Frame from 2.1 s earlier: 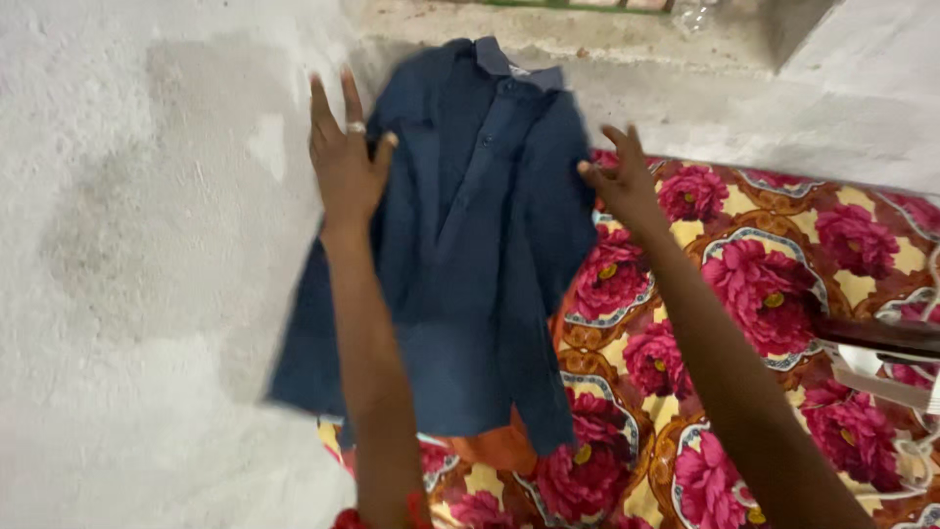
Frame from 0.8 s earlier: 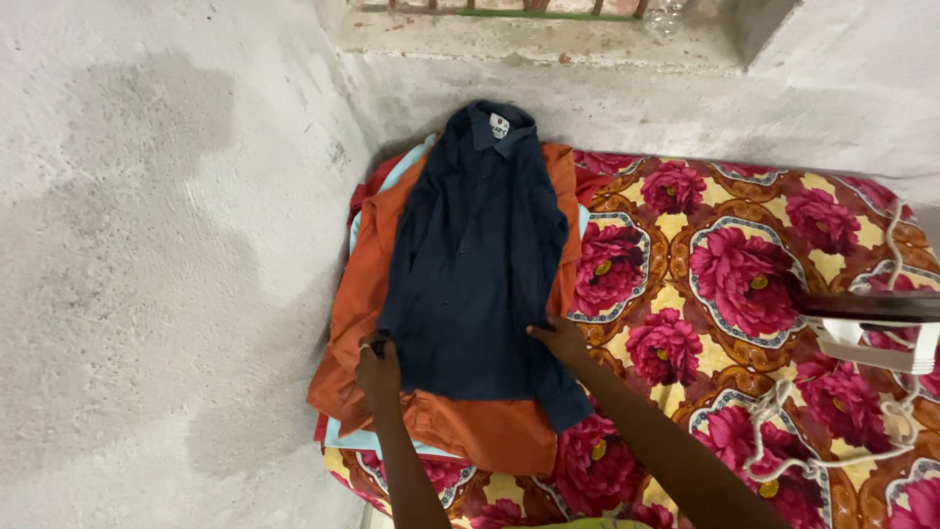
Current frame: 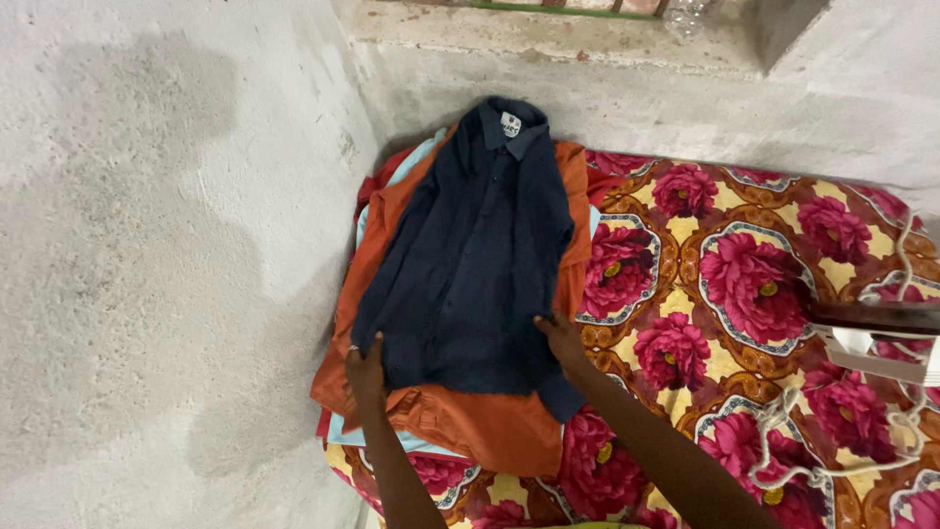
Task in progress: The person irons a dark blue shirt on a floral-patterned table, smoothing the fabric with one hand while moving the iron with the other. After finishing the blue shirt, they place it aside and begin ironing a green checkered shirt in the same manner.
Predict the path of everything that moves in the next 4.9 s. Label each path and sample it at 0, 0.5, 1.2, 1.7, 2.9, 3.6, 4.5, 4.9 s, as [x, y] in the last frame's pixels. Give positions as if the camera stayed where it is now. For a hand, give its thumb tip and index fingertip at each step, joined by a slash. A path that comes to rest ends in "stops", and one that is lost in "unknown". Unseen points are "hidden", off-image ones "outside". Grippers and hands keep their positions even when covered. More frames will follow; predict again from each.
dark blue shirt: [470, 262] [463, 306] stops
left hand: [380, 334]/[374, 340] [353, 376]/[335, 385] [508, 349]/[485, 319] [550, 371]/[532, 338] outside outside outside outside
right hand: [536, 319]/[539, 319] [536, 384]/[556, 361] [530, 444]/[521, 406] [615, 488]/[616, 443] outside outside outside outside

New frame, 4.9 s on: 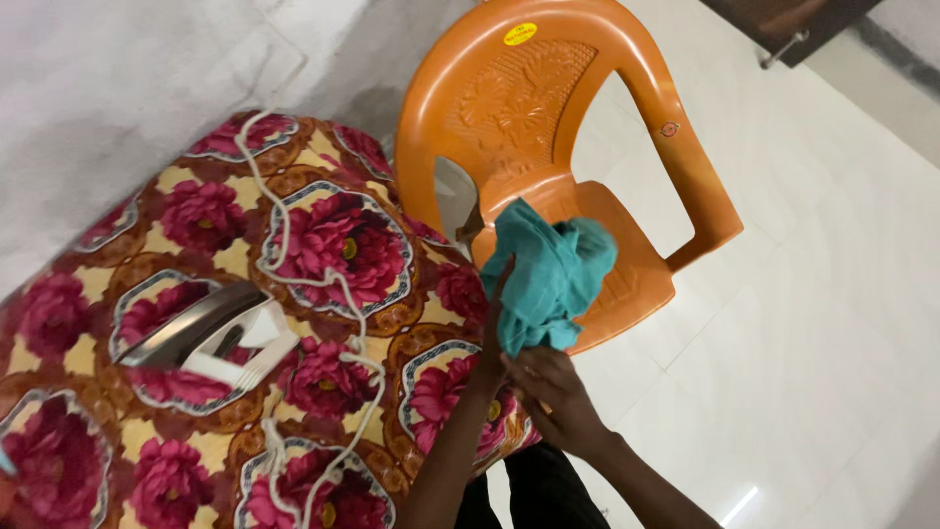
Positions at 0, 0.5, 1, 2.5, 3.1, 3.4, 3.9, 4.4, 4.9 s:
green checkered shirt: [548, 275] [421, 341] [331, 445] [284, 395] stops
left hand: [551, 324]/[524, 277] [430, 394]/[406, 377] [252, 516]/[280, 476] outside outside outside outside outside outside
right hand: [519, 390]/[504, 359] [413, 493]/[389, 493] outside/[248, 502] outside/[183, 525] outside/[181, 518] outside/[181, 517] outside/[184, 514] [226, 515]/[187, 499] outside/[152, 508]

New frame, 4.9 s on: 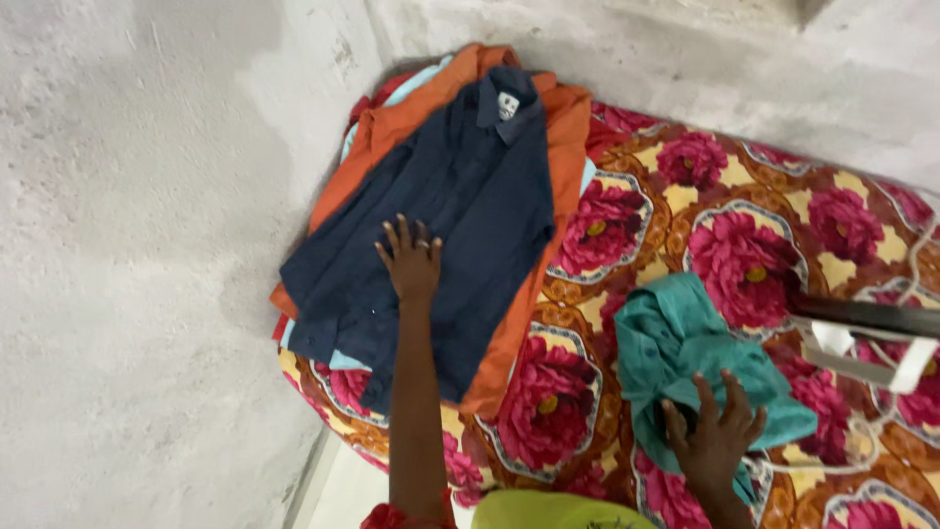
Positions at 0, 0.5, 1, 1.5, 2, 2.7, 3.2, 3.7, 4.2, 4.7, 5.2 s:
dark blue shirt: [433, 242] [433, 242] [433, 242] [433, 242] [433, 242] [452, 247] [446, 234] [439, 245] stops
left hand: [439, 240]/[414, 219] [454, 249]/[430, 220] [453, 237]/[424, 209] [452, 236]/[423, 210] [452, 237]/[425, 211] [406, 150]/[402, 141] [413, 112]/[383, 92] [445, 194]/[413, 165] [442, 197]/[411, 168] [435, 263]/[396, 233] [424, 306]/[391, 282]
right hand: [667, 404]/[700, 376] [468, 228]/[474, 183] [480, 135]/[479, 108] [426, 151]/[433, 116] [468, 168]/[470, 135] [471, 170]/[474, 137] [472, 173]/[476, 143] [472, 177]/[474, 144] [490, 267]/[496, 229] [495, 280]/[496, 236] [522, 386]/[508, 368]

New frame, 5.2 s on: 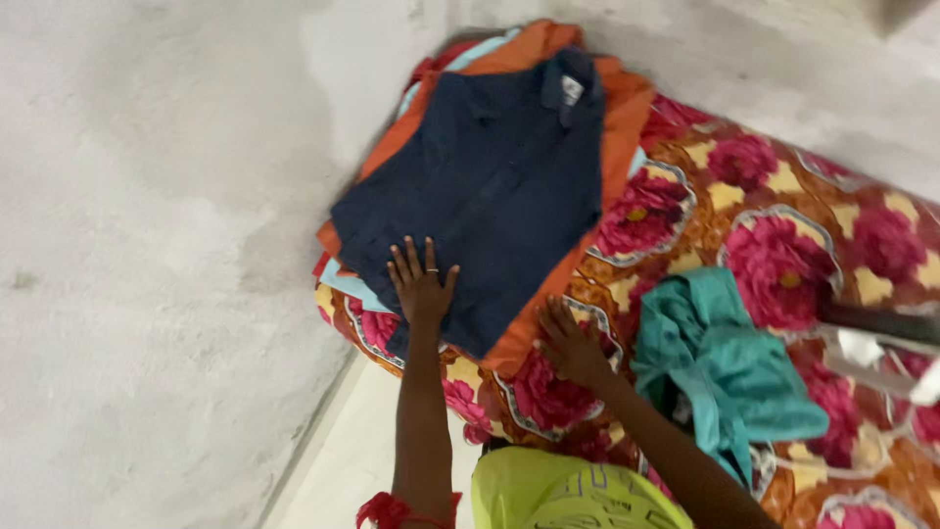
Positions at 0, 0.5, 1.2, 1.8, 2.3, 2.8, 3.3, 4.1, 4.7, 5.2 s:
green checkered shirt: [717, 375] [717, 375] [699, 403] [634, 373] [665, 435] [650, 463] [644, 459] [690, 310] [688, 310] [657, 316]
left hand: [455, 266]/[426, 239] [530, 315]/[504, 280] [637, 410]/[636, 392] [554, 369]/[529, 334] [548, 372]/[562, 348] [566, 405]/[542, 366] [570, 391]/[562, 381] [694, 256]/[688, 232] [645, 338]/[631, 329] [581, 330]/[578, 316]
right hand: [544, 353]/[532, 333] [701, 445]/[714, 413] [680, 475]/[692, 458] [715, 395]/[781, 358] [829, 511]/[844, 481] [715, 437]/[726, 401] [706, 401]/[721, 396] [778, 292]/[838, 270] [644, 398]/[663, 376] [658, 447]/[693, 408]

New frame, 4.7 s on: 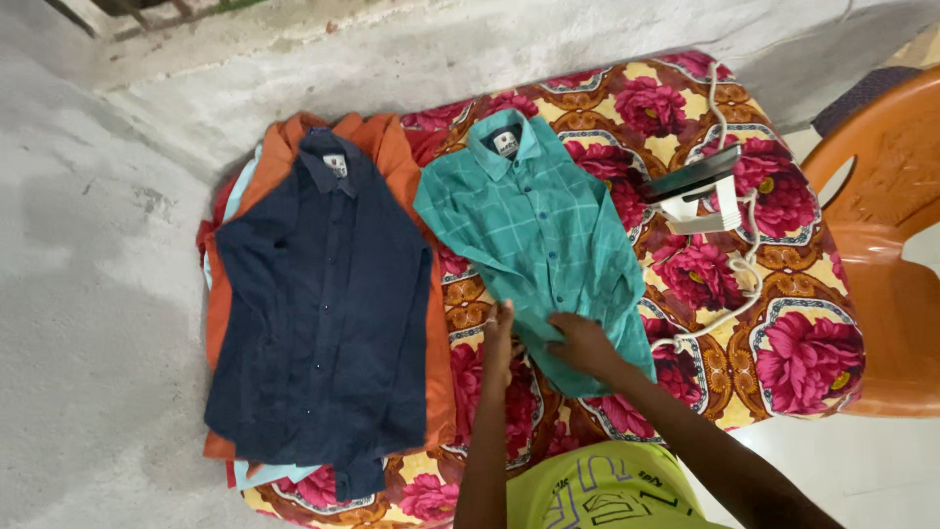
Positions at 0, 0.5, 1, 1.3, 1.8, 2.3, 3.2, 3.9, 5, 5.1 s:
green checkered shirt: [540, 250] [530, 272] [535, 266] [521, 290] [523, 290] [503, 289] [530, 282] [525, 278] [528, 260] [528, 260]
left hand: [508, 307]/[503, 303] [467, 335]/[461, 324] [473, 340]/[466, 353] [443, 361]/[432, 367] [477, 353]/[457, 341] [511, 329]/[497, 315] [490, 312]/[481, 298] [424, 222]/[425, 210] [478, 276]/[456, 252] [485, 281]/[464, 262]
right hand: [546, 350]/[549, 320] [578, 381]/[576, 331] [650, 343]/[643, 320] [621, 388]/[624, 373] [592, 277]/[598, 261] [535, 373]/[526, 367] [593, 187]/[603, 155] [568, 155]/[571, 152] [563, 237]/[551, 228] [589, 251]/[584, 239]

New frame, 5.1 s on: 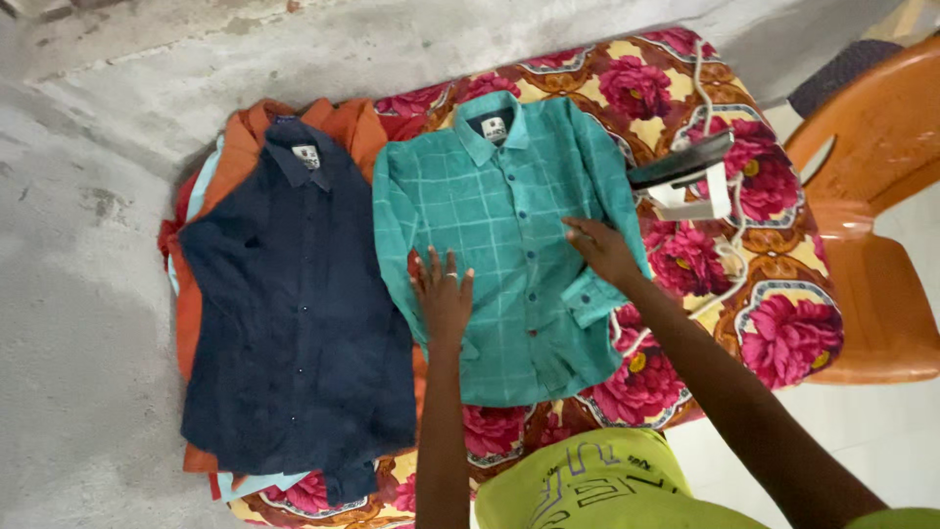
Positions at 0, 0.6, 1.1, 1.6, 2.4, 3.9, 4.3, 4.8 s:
green checkered shirt: [511, 250] [519, 253] [526, 252] [533, 258] stops
left hand: [470, 272]/[448, 252] [545, 424]/[524, 376] [590, 498]/[561, 433] [542, 403]/[505, 366] [462, 381]/[450, 359] [554, 361]/[535, 355] [566, 375]/[541, 341] [560, 369]/[549, 346]
right hand: [576, 239]/[570, 225] [652, 332]/[633, 310] [628, 362]/[610, 341] [621, 349]/[621, 328] [640, 355]/[632, 339] [591, 396]/[587, 356] [620, 354]/[609, 338] [588, 392]/[580, 374]

